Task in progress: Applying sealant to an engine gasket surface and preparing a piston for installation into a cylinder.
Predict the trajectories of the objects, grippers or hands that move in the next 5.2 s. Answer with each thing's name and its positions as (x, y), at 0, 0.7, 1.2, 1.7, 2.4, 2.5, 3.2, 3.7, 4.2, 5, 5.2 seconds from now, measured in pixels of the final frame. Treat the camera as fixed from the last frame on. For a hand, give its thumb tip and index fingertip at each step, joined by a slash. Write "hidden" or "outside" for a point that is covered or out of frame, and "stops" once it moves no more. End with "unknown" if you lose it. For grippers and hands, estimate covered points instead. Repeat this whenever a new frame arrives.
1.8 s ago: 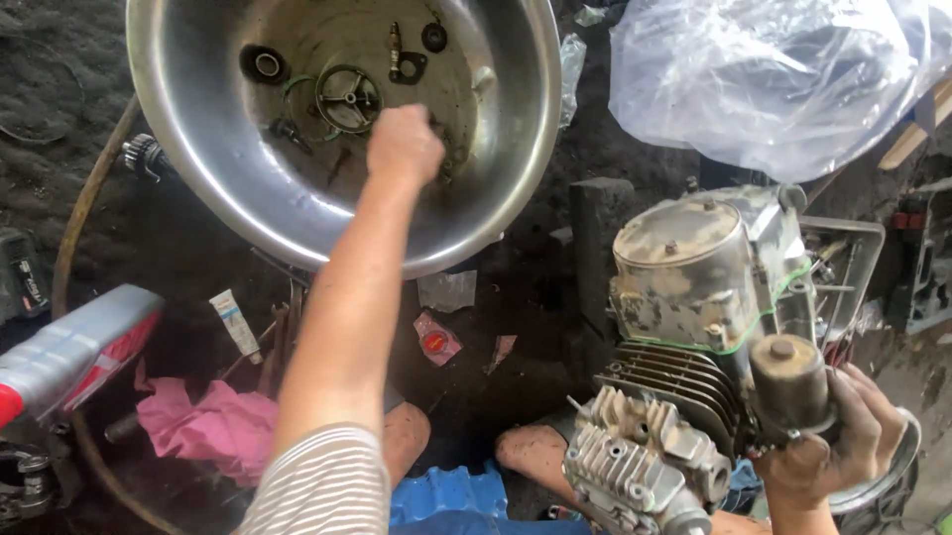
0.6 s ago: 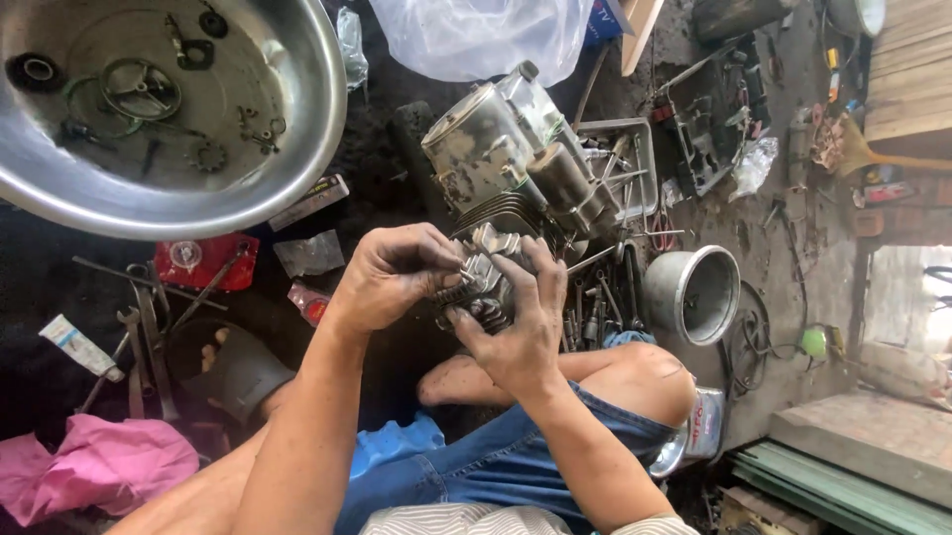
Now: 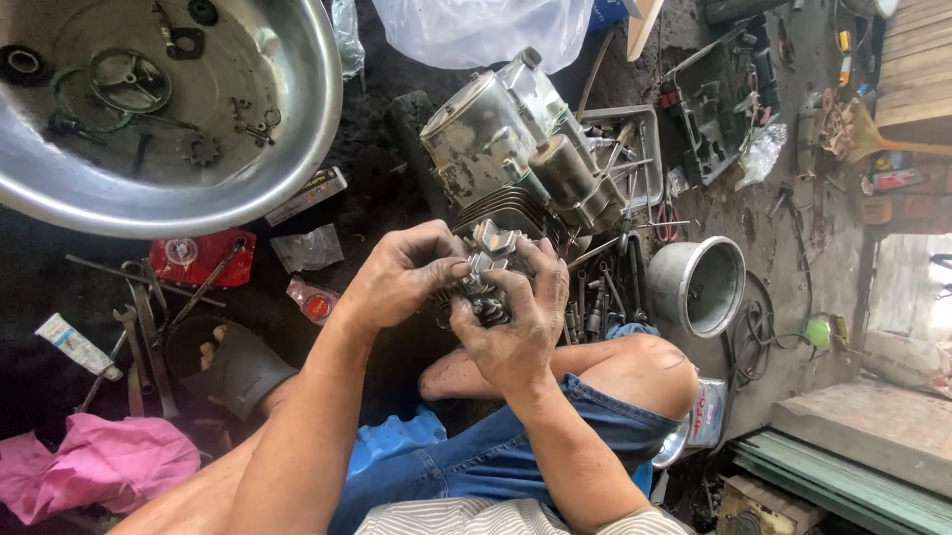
small metal bolt: hidden hidden hidden hidden hidden hidden hidden hidden (304, 165) (429, 275) (430, 283)
left hand: (476, 267)/(467, 271) (483, 273)/(480, 268) (487, 274)/(483, 270) (478, 276)/(476, 272) (479, 279)/(476, 269) (480, 281)/(476, 274) (475, 285)/(480, 272) (209, 130)/(212, 124) (296, 137)/(292, 134) (433, 273)/(431, 260) (438, 282)/(431, 270)
right hand: (459, 295)/(485, 278) (462, 295)/(488, 276) (464, 296)/(490, 273) (469, 297)/(486, 266) (473, 294)/(488, 270) (471, 294)/(487, 271) (469, 296)/(487, 268) (463, 298)/(489, 267) (461, 300)/(491, 255) (446, 341)/(439, 288) (444, 338)/(438, 289)

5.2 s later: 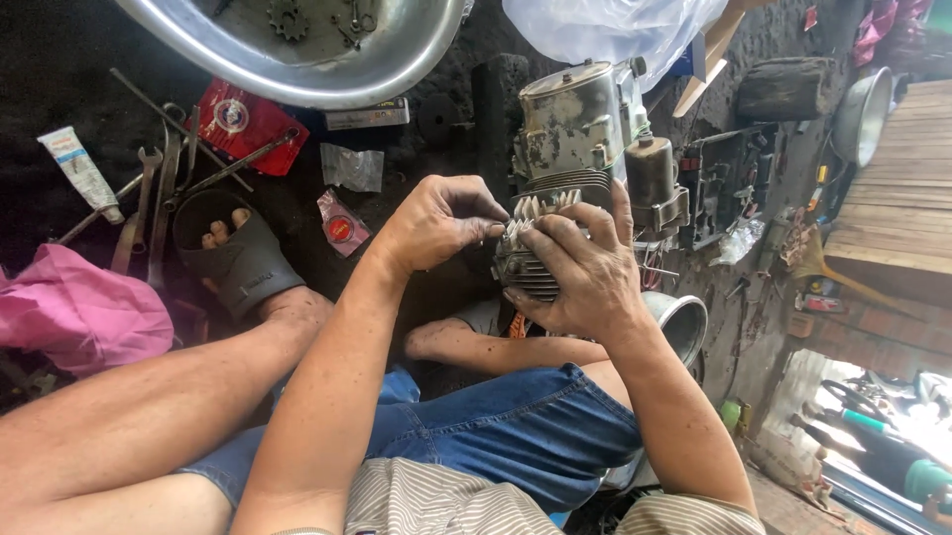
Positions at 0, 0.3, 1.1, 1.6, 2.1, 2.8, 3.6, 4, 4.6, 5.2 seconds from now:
right hand: (504, 284)/(521, 233) (505, 282)/(523, 234) (514, 281)/(524, 237) (579, 265)/(599, 233) (585, 262)/(587, 232) (566, 256)/(568, 216) (569, 244)/(568, 216) (563, 246)/(568, 219) (562, 248)/(570, 219) (555, 250)/(564, 219)

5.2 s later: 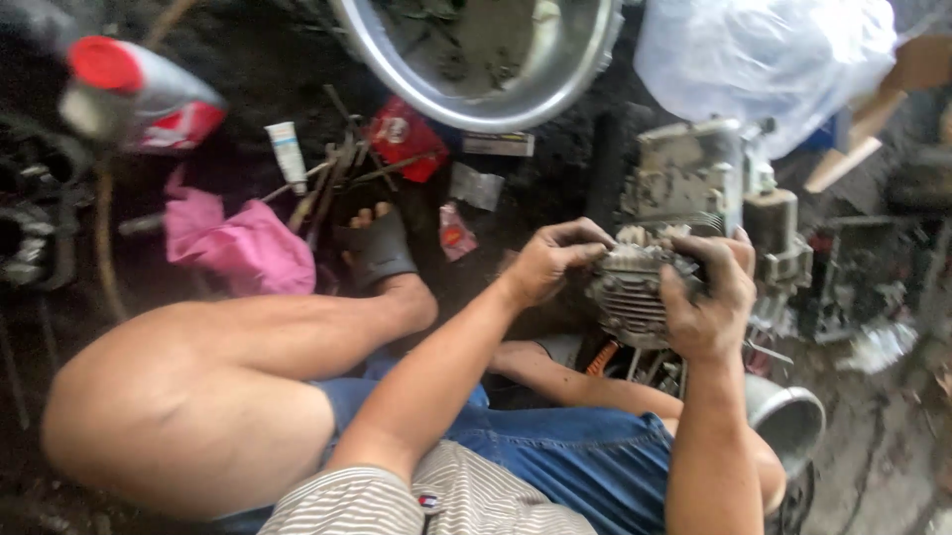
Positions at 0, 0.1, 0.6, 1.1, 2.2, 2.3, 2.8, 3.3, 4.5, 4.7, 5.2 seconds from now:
pink cloth rag: (242, 247) (242, 247) (242, 247) (242, 247) (335, 351) (328, 331) stops
T-handle socket wrench: (297, 181) (297, 181) (297, 181) (297, 181) (297, 181) (288, 190) (276, 191) outside (606, 67) stops
long combination spanner: (335, 186) (335, 186) (335, 186) (335, 186) (335, 186) (333, 185) (319, 178) (426, 216) (454, 186) stops
left hand: (611, 250)/(616, 240) (610, 250)/(614, 242) (604, 251)/(613, 246) (595, 250)/(608, 243) (325, 320)/(317, 326) (274, 236)/(267, 236) (260, 240)/(248, 238) (354, 80)/(383, 105) (688, 74)/(659, 57) (694, 75)/(701, 51) (689, 90)/(676, 73)
right hand: (661, 270)/(676, 241) (662, 270)/(675, 243) (668, 273)/(679, 248) (666, 270)/(676, 245) (671, 263)/(683, 242) (672, 265)/(682, 245) (706, 273)/(713, 233) (761, 260)/(738, 209) (668, 204)/(634, 189) (680, 202)/(646, 183) (679, 203)/(648, 186)

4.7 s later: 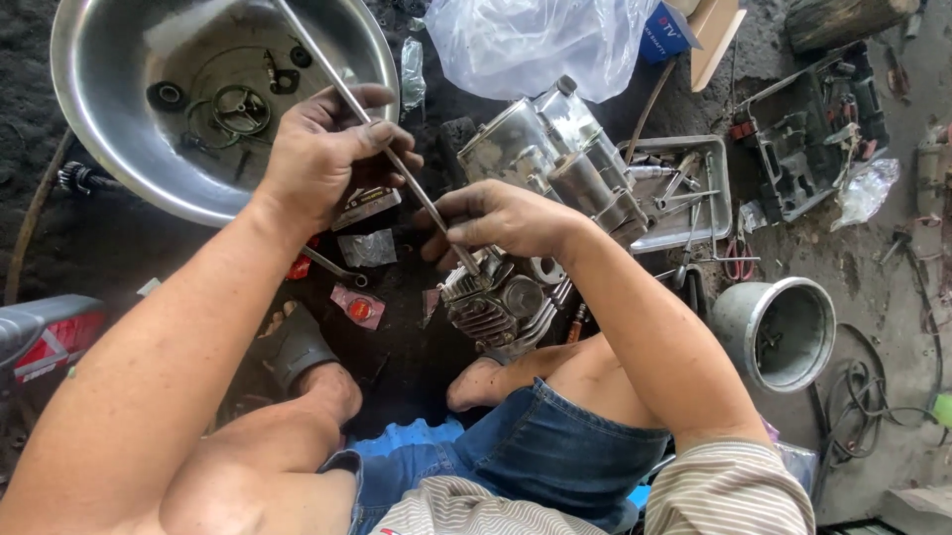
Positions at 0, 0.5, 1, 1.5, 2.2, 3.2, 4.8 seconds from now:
T-handle socket wrench: (372, 126) (371, 130) (375, 131) (379, 147) (353, 162) (381, 188) (336, 183)
left hand: (391, 128)/(388, 104) (408, 134)/(388, 126) (408, 147)/(388, 133) (411, 146)/(354, 152) (386, 90)/(366, 93) (279, 103)/(258, 100) (230, 24)/(259, 73)
right hand: (444, 238)/(420, 228) (441, 240)/(417, 233) (442, 239)/(425, 232) (441, 250)/(432, 232) (420, 203)/(423, 234) (393, 237)/(393, 245) (390, 261)/(389, 248)

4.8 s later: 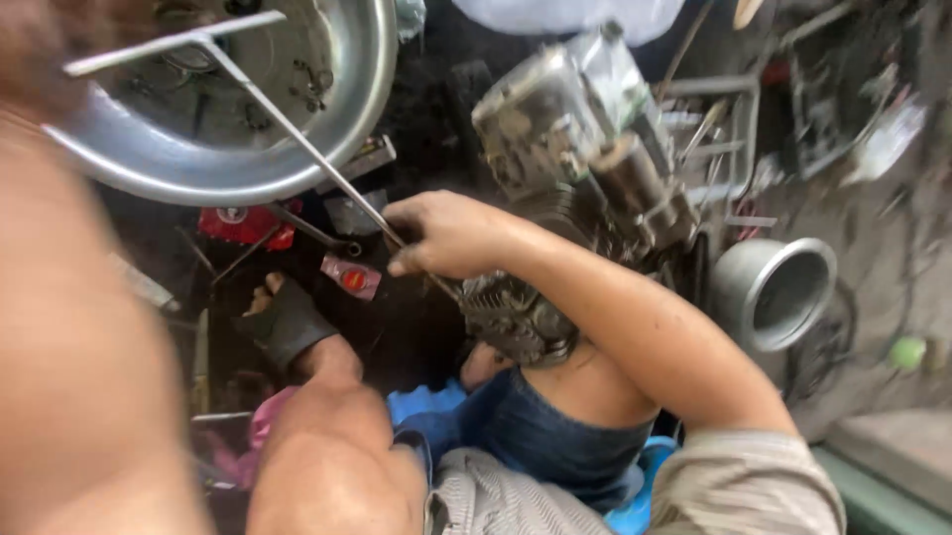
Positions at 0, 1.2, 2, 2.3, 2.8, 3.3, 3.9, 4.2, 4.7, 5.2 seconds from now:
T-handle socket wrench: (312, 155) (137, 283) hidden hidden hidden hidden hidden hidden hidden hidden
round ribbed metal cover: (181, 44) (181, 44) (181, 44) (196, 46) (176, 520) (217, 448) (212, 418) (214, 429) (207, 423) (262, 443)
left hand: outside/(193, 23) (41, 261)/(52, 291) (238, 75)/(174, 31) (240, 81)/outside (253, 532)/outside (186, 531)/(148, 487) (198, 496)/(153, 442) (174, 497)/(149, 447) (155, 481)/(145, 443) (334, 518)/(241, 429)
right hand: (388, 269)/(385, 249) (498, 247)/(488, 141) (767, 206)/(794, 180) (770, 236)/(785, 219) (310, 420)/(246, 374) (279, 437)/(256, 395) (280, 406)/(257, 380) (278, 421)/(257, 387) (276, 406)/(259, 372) (284, 420)/(268, 403)

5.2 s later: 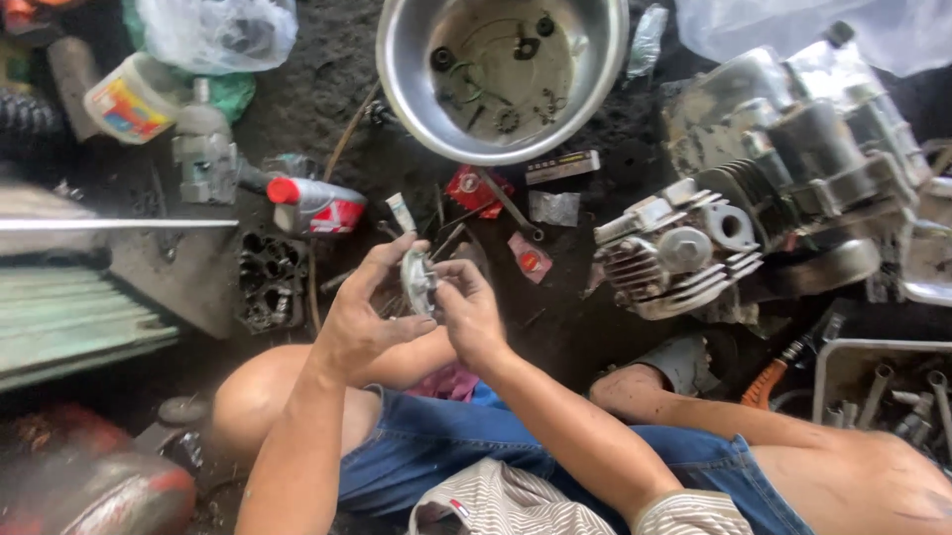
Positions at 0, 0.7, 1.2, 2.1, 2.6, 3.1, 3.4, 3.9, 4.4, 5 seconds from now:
round ribbed metal cover: (418, 282) (407, 288) (404, 290) (420, 290) (401, 289) (332, 278) (369, 270) hidden hidden (587, 250)
yellow-handled knife: (407, 277) (407, 277) (407, 277) (407, 277) (407, 277) (407, 277) (407, 277) (407, 277) (407, 277) (377, 378)
left hand: (435, 329)/(411, 237) (422, 341)/(404, 254) (426, 338)/(401, 253) (447, 312)/(424, 254) (425, 319)/(397, 256) (343, 332)/(312, 235) (357, 304)/(350, 226) (267, 242)/(261, 207) (369, 352)/(370, 348) (378, 393)/(357, 367)
right hand: (436, 284)/(432, 268) (396, 328)/(409, 324) (400, 324)/(413, 321) (424, 303)/(432, 304) (445, 277)/(449, 285) (498, 273)/(492, 282) (435, 286)/(442, 240) (490, 201)/(507, 195) (490, 239)/(501, 236) (571, 268)/(603, 211)

